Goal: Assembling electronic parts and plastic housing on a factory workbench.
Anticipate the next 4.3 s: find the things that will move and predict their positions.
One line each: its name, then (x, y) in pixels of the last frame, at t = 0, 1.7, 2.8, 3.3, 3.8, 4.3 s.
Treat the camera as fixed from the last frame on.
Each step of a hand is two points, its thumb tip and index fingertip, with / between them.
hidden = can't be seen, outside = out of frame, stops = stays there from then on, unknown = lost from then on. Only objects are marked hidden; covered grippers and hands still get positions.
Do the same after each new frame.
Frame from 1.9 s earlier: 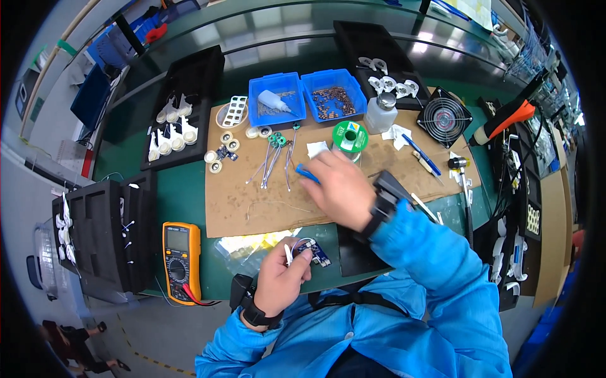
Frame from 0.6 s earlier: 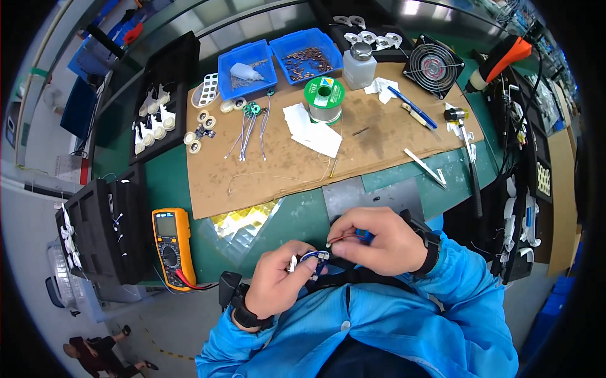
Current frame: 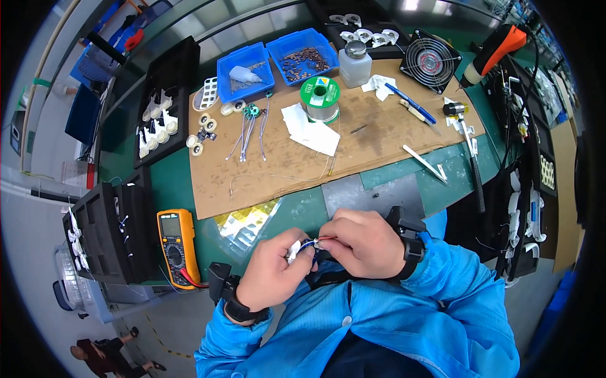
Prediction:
small dark blue circuit board: (312, 246) (333, 250) (324, 232) (256, 129) stops
white plastic housing with motor coil: (294, 251) (313, 256) (306, 243) (271, 224) (335, 246) (347, 227)
left hand: (311, 253)/(314, 253) (334, 251)/(339, 249) (326, 240)/(327, 233) (258, 223)/(263, 203) (312, 231)/(331, 209) (351, 237)/(351, 213)
right hand: (323, 248)/(324, 239) (354, 240)/(350, 239) (345, 233)/(344, 230) (289, 155)/(283, 134) (364, 243)/(350, 232) (434, 170)/(433, 156)

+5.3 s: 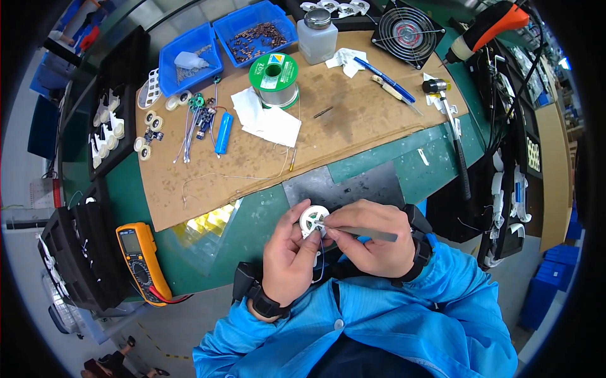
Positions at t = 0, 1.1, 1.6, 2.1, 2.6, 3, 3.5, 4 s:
metal tweezers: (362, 232) (342, 213) (341, 198) (350, 179) (353, 207) (333, 176) (367, 210) (361, 207)
right hand: (335, 235)/(332, 223) (336, 229)/(330, 224) (332, 219)/(324, 213) (330, 213)/(321, 212) (337, 226)/(331, 217) (323, 213)/(324, 213) (341, 229)/(336, 220) (334, 227)/(334, 219)

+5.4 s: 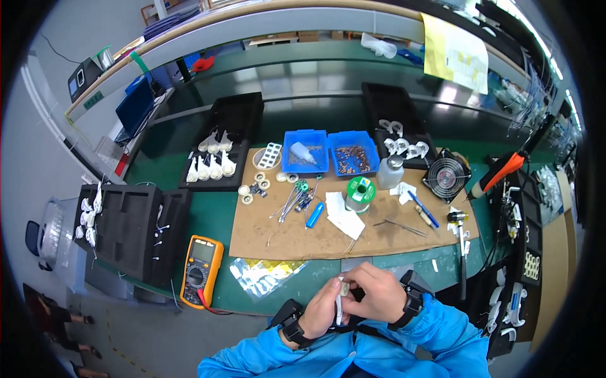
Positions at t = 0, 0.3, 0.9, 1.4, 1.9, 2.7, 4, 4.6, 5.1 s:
white plastic housing with motor coil: (339, 301) (316, 290) (312, 298) (303, 297) hidden hidden hidden (319, 296) (354, 310)
cream ring-shaped rotor: (345, 288) (352, 274) (348, 192) (442, 163) (565, 205) (523, 242) hidden hidden hidden
left hand: (334, 279)/(355, 290) (307, 273)/(329, 275) (310, 293)/(322, 286) (300, 290)/(313, 285) (301, 287)/(304, 285) (301, 283)/(294, 275) (305, 286)/(302, 281) (304, 281)/(328, 281) (340, 275)/(364, 313)
right hand: (347, 296)/(348, 280) (352, 285)/(350, 264) (350, 199)/(346, 181) (449, 177)/(446, 153) (563, 209)/(566, 204) (529, 242)/(527, 235) (523, 221)/(523, 226) (547, 219)/(545, 215) (373, 316)/(371, 291)

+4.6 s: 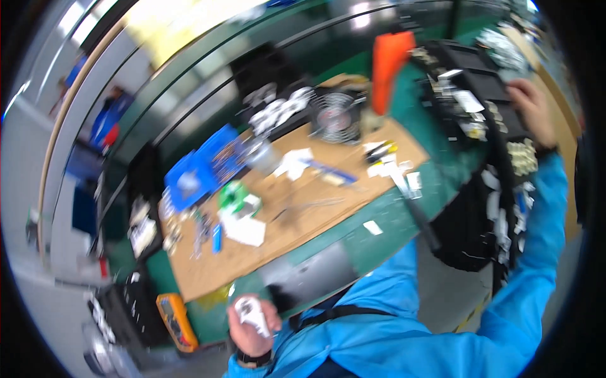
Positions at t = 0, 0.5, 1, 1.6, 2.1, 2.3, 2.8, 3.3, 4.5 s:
white plastic housing with motor coil: (251, 314) (278, 322) (277, 331) (301, 291) (294, 264) (297, 264) (296, 260) stops
short dark metal punch pin: (279, 215) (279, 215) (279, 215) (279, 215) (279, 215) (279, 215) (268, 236) (296, 258) (294, 258)
left hand: (230, 307)/(253, 296) (254, 291)/(301, 316) (255, 301)/(296, 327) (267, 292)/(289, 302) (254, 276)/(248, 270) (264, 245)/(262, 242) (269, 240)/(269, 229) (293, 262)/(289, 262) (292, 260)/(288, 263)
right hand: (514, 95)/(510, 89) (299, 323)/(274, 305) (290, 338)/(266, 320) (311, 299)/(294, 281) (309, 275)/(298, 250) (311, 275)/(299, 250) (314, 269)/(299, 246) (311, 269)/(298, 246) (304, 266)/(296, 245)

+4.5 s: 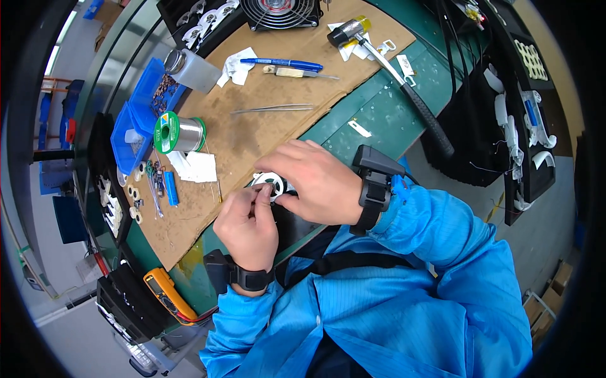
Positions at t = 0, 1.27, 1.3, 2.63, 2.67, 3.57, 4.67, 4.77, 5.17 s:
white plastic housing with motor coil: (269, 184) (267, 179) (266, 179) (267, 181) (266, 183) (241, 199) (264, 176) stops
short dark metal punch pin: (266, 187) (290, 174) (290, 175) (290, 175) (289, 176) hidden (285, 173) stops
mallet with yellow and black head: (383, 62) (373, 159) (378, 164) (343, 144) (335, 138) (245, 172) (345, 158) (326, 174) (332, 147)
left hand: (265, 189)/(261, 195) (288, 182)/(284, 183) (288, 183)/(283, 183) (285, 185)/(282, 184) (284, 186)/(281, 184) (286, 185)/(277, 180) (283, 182)/(278, 179) (283, 181)/(279, 179) (286, 179)/(282, 181)
right hand: (281, 195)/(263, 168) (377, 198)/(379, 187) (371, 197)/(374, 186) (346, 184)/(353, 177) (337, 185)/(345, 175) (286, 188)/(289, 184) (367, 180)/(367, 169) (360, 188)/(359, 176) (357, 178)/(357, 170)

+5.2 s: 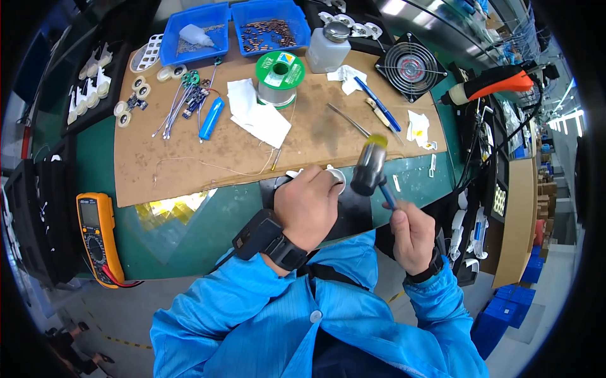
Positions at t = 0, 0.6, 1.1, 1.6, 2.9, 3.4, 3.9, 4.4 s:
white plastic housing with motor coil: (333, 177) (332, 171) (330, 173) (329, 175) (328, 183) (330, 173) (272, 78) (280, 71)
short dark metal punch pin: (339, 182) hidden hidden hidden (301, 167) (281, 164) (261, 72) hidden
mallet with yellow and black head: (383, 184) (332, 148) (368, 198) (385, 209) (365, 144) (320, 132) (250, 32) (263, 27)
left hand: (338, 187)/(335, 187) (336, 186)/(336, 185) (336, 189)/(335, 184) (334, 188)/(333, 184) (306, 162)/(305, 165) (283, 168)/(286, 166) (266, 70)/(262, 73) (280, 73)/(276, 69)
right hand: (392, 213)/(389, 208) (342, 187)/(348, 184) (388, 221)/(386, 215) (395, 223)/(394, 215) (366, 195)/(369, 189) (338, 192)/(343, 159) (274, 93)/(283, 64) (278, 86)/(286, 64)

